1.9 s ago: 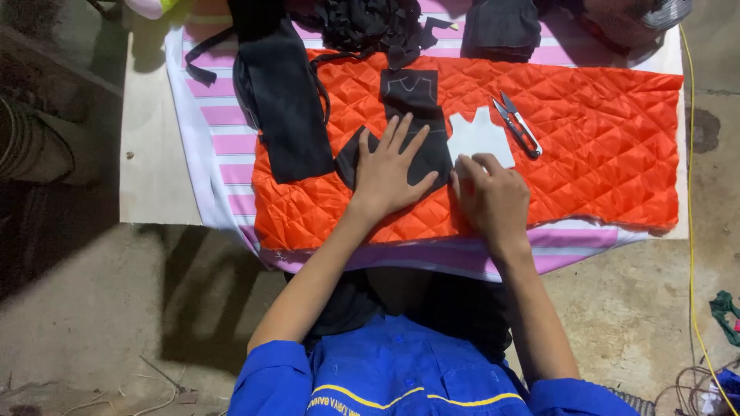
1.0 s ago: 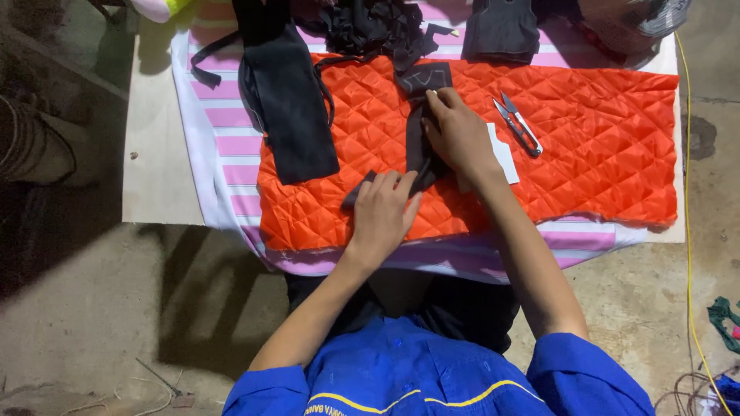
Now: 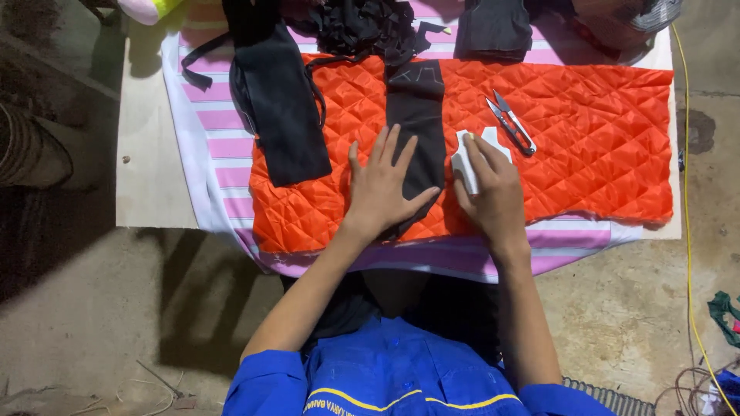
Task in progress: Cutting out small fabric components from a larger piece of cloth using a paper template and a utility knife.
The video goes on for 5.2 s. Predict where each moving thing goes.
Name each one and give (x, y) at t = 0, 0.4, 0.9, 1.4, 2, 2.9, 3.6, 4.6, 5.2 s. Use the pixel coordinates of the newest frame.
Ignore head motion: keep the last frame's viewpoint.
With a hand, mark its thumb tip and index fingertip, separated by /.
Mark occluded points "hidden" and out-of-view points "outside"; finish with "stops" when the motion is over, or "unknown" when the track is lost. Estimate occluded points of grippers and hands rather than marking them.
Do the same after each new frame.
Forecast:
black fabric strip with chalk outlines: (421, 148) (422, 124) stops
white vest-shaped paper template: (481, 156) (492, 155) (422, 144) (423, 148) (417, 146) (410, 154) (421, 160) stops
small pale yellow tailor's chalk: (468, 135) (479, 131) (425, 125) (464, 136) (458, 139) (429, 139) (432, 148) hidden hidden
left hand: (436, 190)/(414, 140) (444, 193)/(431, 143) (412, 189)/(396, 109) (422, 191)/(408, 121) (424, 190)/(403, 124) (419, 191)/(402, 118) (425, 197)/(401, 119) (425, 202)/(401, 125) (418, 202)/(410, 126)
right hand: (457, 175)/(463, 135) (462, 172)/(476, 130) (424, 159)/(420, 128) (448, 171)/(463, 131) (433, 184)/(463, 135) (421, 139)/(428, 131) (435, 175)/(432, 172) (427, 170)/(418, 155) (421, 175)/(409, 157)

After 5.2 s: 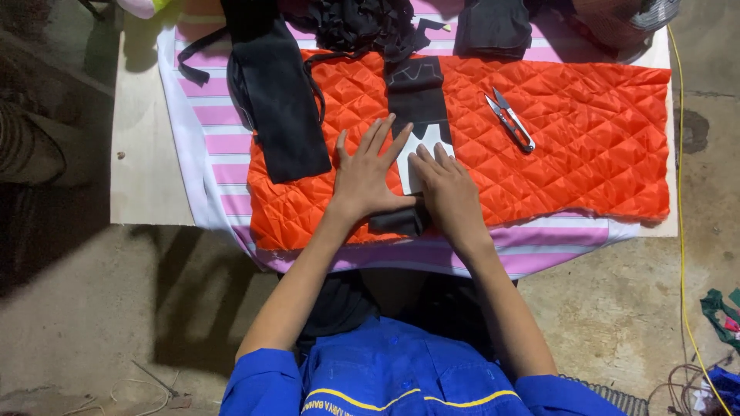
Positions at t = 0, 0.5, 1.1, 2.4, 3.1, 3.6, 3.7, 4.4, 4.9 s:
white vest-shaped paper template: (421, 156) (424, 154) (427, 157) (435, 160) (435, 159) (435, 157) (435, 158) (438, 161) (440, 162)
left hand: (417, 201)/(409, 125) (420, 201)/(428, 143) (417, 188)/(425, 150) (422, 181)/(430, 162) (423, 180)/(432, 163) (421, 181)/(432, 162) (421, 182)/(432, 162) (424, 182)/(432, 163) (426, 173)/(427, 163)
right hand: (420, 174)/(408, 156) (422, 177)/(411, 162) (448, 178)/(432, 156) (473, 175)/(471, 169) (419, 192)/(421, 197) (416, 196)/(421, 201) (415, 197)/(420, 201) (469, 189)/(472, 188) (482, 177)/(479, 167)

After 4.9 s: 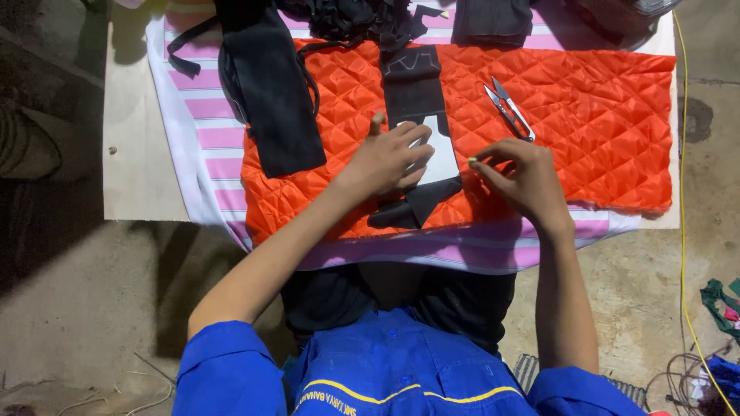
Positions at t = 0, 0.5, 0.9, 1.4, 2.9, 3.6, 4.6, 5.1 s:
small pale yellow tailor's chalk: (472, 161) (446, 135) (444, 135) (440, 114) hidden (438, 117) (423, 116) hidden
left hand: (420, 165)/(421, 155) (424, 165)/(444, 145) (422, 169)/(441, 146) (423, 173)/(437, 153) (424, 171)/(444, 148) (424, 172)/(435, 153) (424, 172)/(436, 152) (422, 171)/(441, 148)
right hand: (477, 169)/(474, 159) (452, 132)/(452, 131) (453, 134)/(448, 131) (442, 116)/(443, 107) (465, 135)/(458, 127) (445, 118)/(442, 109) (433, 119)/(422, 109) (447, 119)/(441, 110)

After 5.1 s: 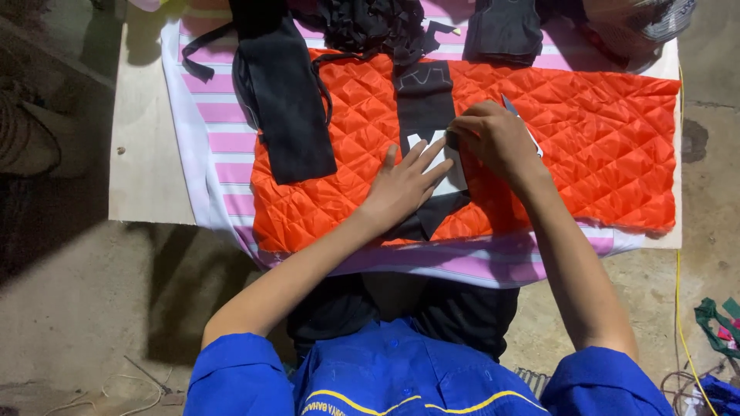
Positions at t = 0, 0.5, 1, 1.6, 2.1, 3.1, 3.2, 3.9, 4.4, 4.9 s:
left hand: (431, 181)/(451, 159) (434, 182)/(447, 162) (436, 186)/(427, 177) (429, 180)/(435, 164) (424, 183)/(421, 176) (421, 174)/(413, 185) (416, 158)/(397, 171) (440, 185)/(448, 155) (429, 183)/(435, 199) (437, 164)/(443, 164)
right hand: (459, 131)/(453, 122) (449, 135)/(440, 129) (427, 133)/(432, 135) (449, 123)/(437, 116) (435, 141)/(433, 141) (423, 131)/(419, 127) (419, 127)/(416, 121) (414, 138)/(408, 135) (406, 150)/(404, 155) (407, 151)/(425, 147)

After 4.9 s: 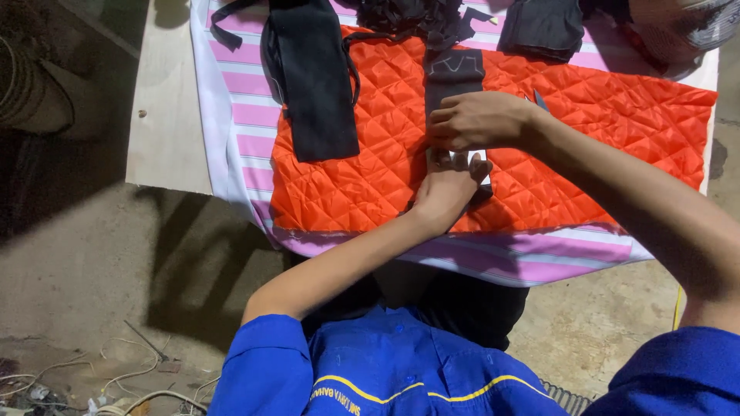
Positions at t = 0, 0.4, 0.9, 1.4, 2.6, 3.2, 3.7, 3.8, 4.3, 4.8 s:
black fabric strip with chalk outlines: (445, 92) (445, 92) (445, 92) (445, 92) (445, 92) (445, 92) (445, 92) (445, 92) (478, 135) (467, 139)
white vest-shaped paper template: (464, 157) (460, 154) (460, 153) (454, 148) (461, 164) (461, 164) (461, 164) (461, 164) (475, 150) (502, 130)
small pale yellow tailor's chalk: hidden hidden hidden (459, 114) (448, 126) (477, 125) (502, 124) (513, 124) (515, 131) (515, 131)
left hand: (464, 158)/(469, 158) (451, 168)/(465, 184) (454, 184)/(467, 162) (470, 173)/(474, 154) (443, 165)/(437, 120) (436, 166)/(437, 120) (448, 147)/(426, 114) (446, 145)/(419, 120) (435, 132)/(431, 131) (425, 114)/(417, 89)
right hand: (435, 141)/(454, 140) (441, 122)/(452, 125) (444, 126)/(440, 123) (470, 118)/(468, 113) (457, 131)/(451, 124) (453, 129)/(447, 129) (505, 133)/(501, 120) (511, 138)/(514, 119) (490, 148)/(507, 138) (522, 129)/(539, 114)

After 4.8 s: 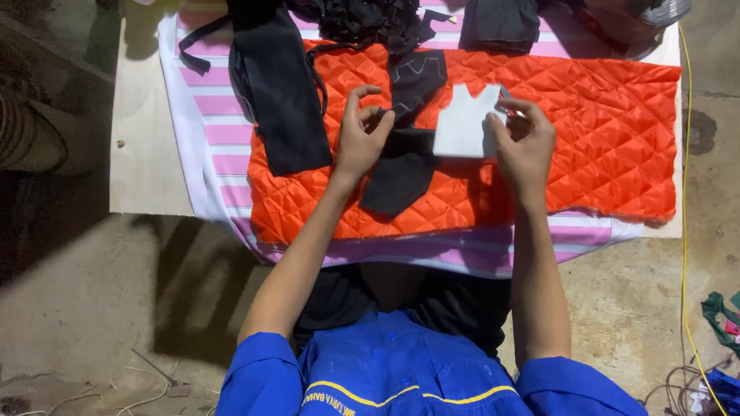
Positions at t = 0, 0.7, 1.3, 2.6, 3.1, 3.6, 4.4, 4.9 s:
black fabric strip with chalk outlines: (407, 136) (396, 133) (412, 135) (430, 139) (424, 125) stops
white vest-shaped paper template: (468, 122) (449, 109) (483, 108) (487, 102) (430, 157) (428, 160) (427, 166) (427, 168)
left hand: (390, 115)/(379, 92) (404, 176)/(393, 136) (426, 205)/(424, 155) (452, 193)/(435, 121) (425, 208)/(405, 119) (423, 208)/(412, 127) (421, 216)/(415, 131) (419, 217)/(416, 132)
right hand: (487, 119)/(501, 102) (448, 151)/(445, 125) (410, 115)/(424, 105) (481, 121)/(478, 106) (425, 182)/(420, 174) (421, 193)/(414, 176) (421, 203)/(413, 187) (421, 205)/(413, 191)

